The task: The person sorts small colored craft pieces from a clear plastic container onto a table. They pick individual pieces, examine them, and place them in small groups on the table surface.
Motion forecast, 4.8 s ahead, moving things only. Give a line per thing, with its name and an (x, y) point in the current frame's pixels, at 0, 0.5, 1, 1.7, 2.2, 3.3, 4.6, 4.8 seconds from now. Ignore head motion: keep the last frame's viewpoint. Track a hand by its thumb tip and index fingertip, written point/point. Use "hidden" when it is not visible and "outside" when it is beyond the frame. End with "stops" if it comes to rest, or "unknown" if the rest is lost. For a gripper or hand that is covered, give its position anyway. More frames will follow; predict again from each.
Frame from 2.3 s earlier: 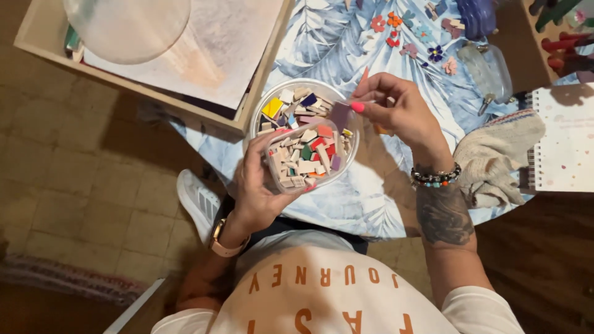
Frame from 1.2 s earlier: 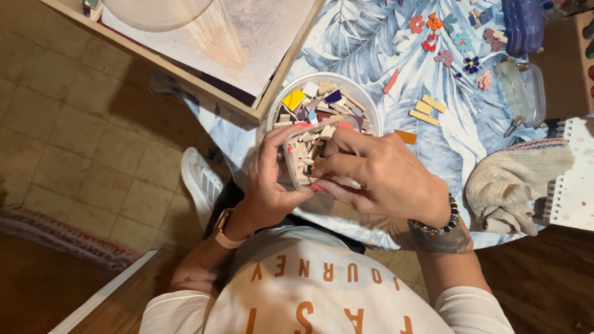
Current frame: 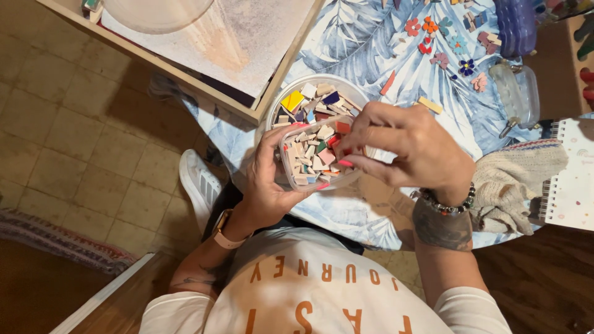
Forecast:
thin pale yellow tile sliver: hidden hidden hidden (325, 157) (323, 158) (336, 152) (366, 151) (357, 155)
right hand: (344, 163)/(338, 148) (320, 179)/(307, 168) (311, 161)/(302, 143) (333, 165)/(348, 149) (333, 164)/(335, 149) (347, 153)/(342, 144) (383, 156)/(378, 145) (369, 155)/(366, 145)

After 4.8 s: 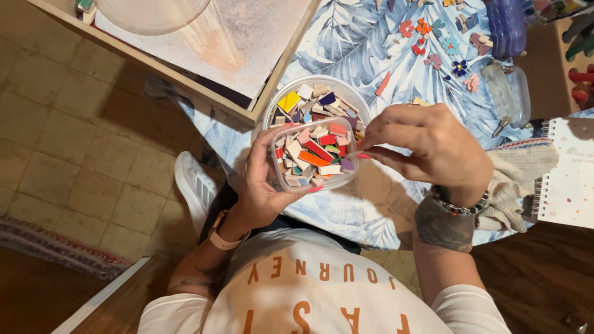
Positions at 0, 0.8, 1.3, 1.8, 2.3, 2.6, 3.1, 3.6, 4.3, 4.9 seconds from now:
thin pale yellow tile sliver: (354, 153) (356, 132) (336, 131) (316, 162) (360, 136) hidden hidden hidden hidden hidden
small coral square tile: (338, 129) (338, 129) (338, 129) (338, 129) (338, 129) hidden hidden hidden hidden (415, 151)
left hand: (314, 187)/(288, 126) (314, 186)/(285, 127) (315, 186)/(290, 129) (315, 186)/(287, 128) (315, 185)/(286, 127) (317, 185)/(290, 128) (315, 187)/(288, 128) (319, 186)/(294, 130) (321, 185)/(296, 129) (327, 184)/(295, 126)
right hand: (366, 154)/(363, 143) (370, 133)/(381, 134) (349, 141)/(351, 134) (337, 166)/(341, 161) (370, 126)/(363, 121) (336, 154)/(327, 133) (352, 133)/(336, 124) (359, 134)/(329, 125) (337, 134)/(338, 124) (418, 159)/(428, 159)

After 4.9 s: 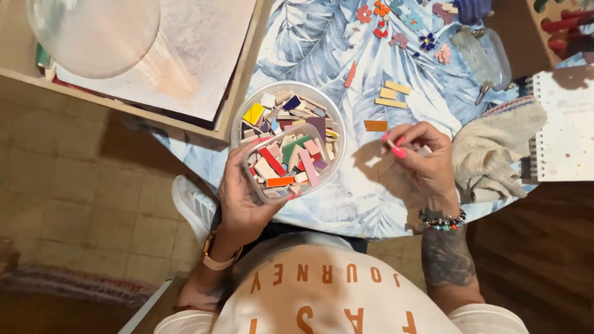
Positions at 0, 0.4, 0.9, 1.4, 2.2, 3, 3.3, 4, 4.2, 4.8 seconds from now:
small coral square tile: (387, 142) (386, 121) (381, 124) (349, 129) (281, 147) stops
pink tile strip: (308, 167) (308, 167) (308, 167) (308, 167) (324, 167) (409, 81) (403, 60) (398, 68) stops
right hand: (389, 150)/(400, 148) (379, 120)/(402, 107) (373, 126)/(401, 109) (340, 138)/(360, 118) (317, 197)/(314, 152) (415, 66)/(415, 70) (424, 49)/(427, 48) (417, 132)/(413, 130) (401, 124)/(395, 119) (403, 105)/(400, 81)

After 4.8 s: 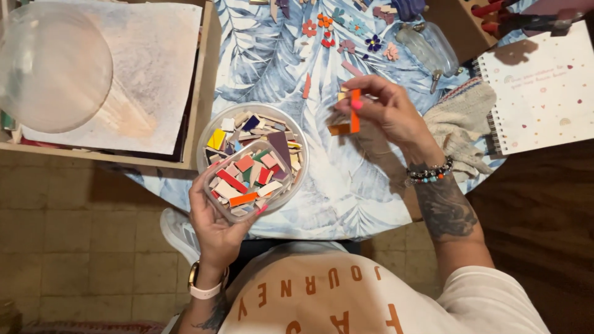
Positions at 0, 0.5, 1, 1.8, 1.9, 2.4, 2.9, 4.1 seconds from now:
small clear rectangular container of tiles: (246, 180) (249, 182) (243, 184) (252, 163) (248, 175) (236, 182) (238, 179) (240, 175)
long bright orange tile strip: (355, 111) (380, 99) (376, 91) stops
left hand: (264, 209)/(213, 168) (261, 212)/(216, 168) (258, 212)/(212, 172) (273, 203)/(224, 172) (271, 214)/(214, 171) (270, 196)/(196, 157) (269, 190)/(200, 156) (258, 201)/(201, 157)
right hand: (353, 107)/(347, 85) (379, 77)/(378, 73) (357, 72)/(355, 62) (286, 197)/(244, 111) (284, 198)/(237, 126) (252, 173)/(226, 147) (235, 180)/(218, 164) (234, 227)/(242, 221)

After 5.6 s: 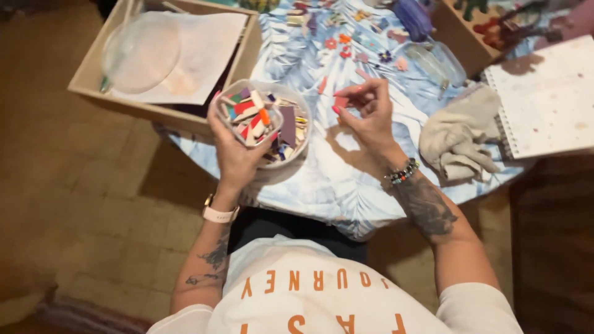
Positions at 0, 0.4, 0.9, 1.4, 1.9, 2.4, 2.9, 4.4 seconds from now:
small clear rectangular container of tiles: (249, 114) (245, 115) (245, 109) (243, 103) (242, 113) (242, 115) (249, 143) (221, 89)
small coral square tile: (341, 101) (337, 104) (342, 97) (355, 76) (317, 37) (320, 42) (320, 41) (304, 65)
left hand: (276, 135)/(217, 93) (277, 139)/(217, 95) (275, 136)/(218, 86) (258, 127)/(233, 79) (239, 87)/(251, 92) (236, 89)/(251, 94) (237, 113)/(253, 119) (242, 115)/(208, 67)
right hand: (334, 107)/(359, 90) (333, 112)/(357, 93) (338, 105)/(360, 88) (355, 87)/(358, 81) (319, 42)/(327, 38) (326, 50)/(332, 43) (328, 50)/(337, 40) (304, 56)/(309, 52)

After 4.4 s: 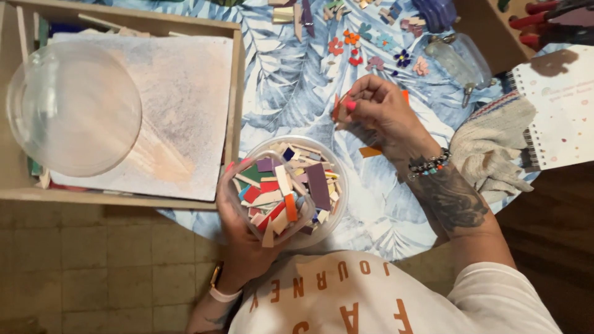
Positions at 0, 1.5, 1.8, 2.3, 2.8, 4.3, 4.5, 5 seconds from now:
small clear rectangular container of tiles: (266, 199) (277, 195) (275, 193) (280, 191) stops
small coral square tile: (341, 109) hidden (305, 161) stops
small purple square tile: (265, 165) (309, 168) (326, 139) (345, 106) stops
left hand: (308, 234)/(236, 163) (309, 220)/(243, 168) (309, 222)/(246, 162) (305, 225)/(240, 160) stops
right hand: (345, 104)/(351, 97) (316, 187)/(320, 164) (382, 100)/(375, 81) (360, 120)/(343, 105) (363, 124)/(347, 102) stops

